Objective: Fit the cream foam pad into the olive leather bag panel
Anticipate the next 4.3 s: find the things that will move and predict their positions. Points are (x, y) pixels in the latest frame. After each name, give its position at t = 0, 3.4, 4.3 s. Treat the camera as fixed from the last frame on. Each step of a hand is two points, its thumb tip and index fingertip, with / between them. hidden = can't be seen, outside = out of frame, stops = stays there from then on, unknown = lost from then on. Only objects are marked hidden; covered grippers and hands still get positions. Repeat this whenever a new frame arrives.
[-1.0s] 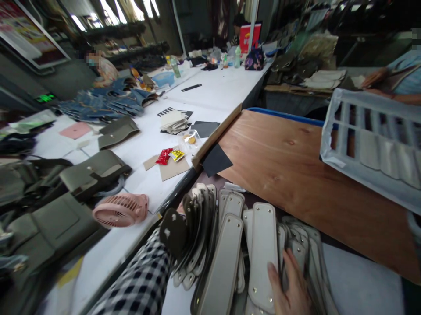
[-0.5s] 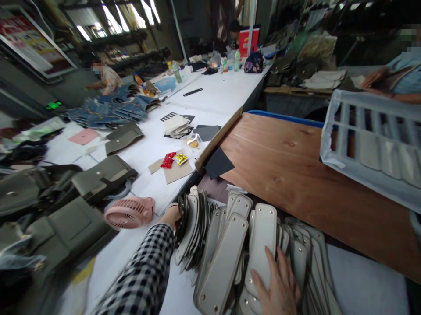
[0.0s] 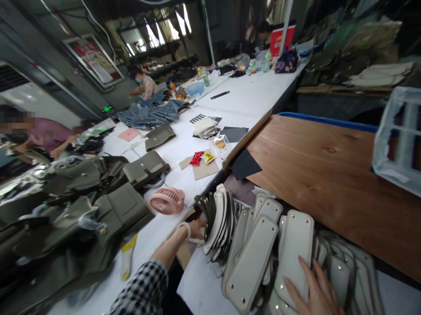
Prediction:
right hand: (291, 275)/(300, 258) (307, 310)/(300, 302) outside

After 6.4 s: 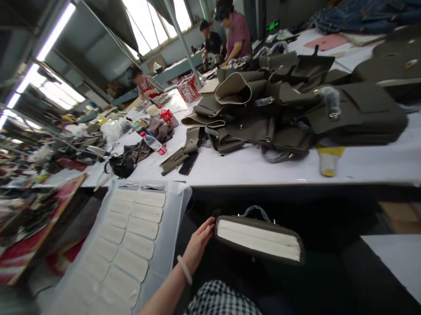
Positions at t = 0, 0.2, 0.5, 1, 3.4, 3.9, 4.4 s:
olive leather bag body with handle: (258, 240) (266, 239) (270, 237) (263, 236) (260, 225) stops
olive base panel with metal feet: hidden hidden hidden hidden hidden (240, 260) (253, 238)
left hand: (209, 228)/(212, 219) (216, 227)/(220, 216) (219, 223)/(224, 212) (223, 224)/(227, 213) unknown

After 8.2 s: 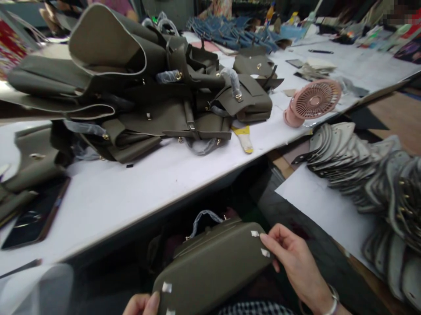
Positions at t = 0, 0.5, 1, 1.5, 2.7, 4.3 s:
olive leather bag body with handle: (207, 233) (207, 233) (207, 233) (226, 293) (209, 240) (221, 253)
olive base panel with metal feet: (212, 267) (229, 266) (223, 264) (221, 267) (214, 272) (212, 250)

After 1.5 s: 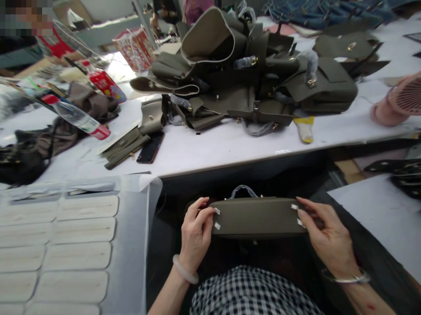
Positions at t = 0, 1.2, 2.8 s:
olive leather bag body with handle: (255, 238) (248, 201) (255, 217)
olive base panel with metal feet: (257, 217) (249, 220) (249, 208)
left hand: (210, 215)/(217, 210) (217, 212)/(212, 202) unknown
right hand: (301, 211)/(299, 199) (294, 216)/(301, 198) (301, 218)/(287, 211)

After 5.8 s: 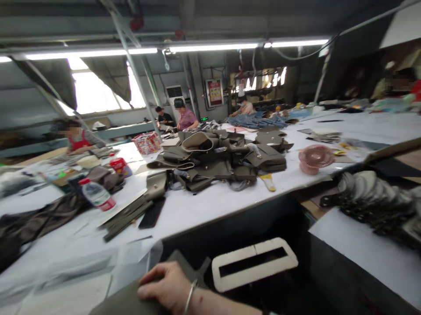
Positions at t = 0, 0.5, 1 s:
olive leather bag body with handle: (155, 289) outside outside
olive base panel with metal feet: (183, 280) outside outside
right hand: (137, 296)/(144, 285) outside/(173, 310) outside/(186, 314)

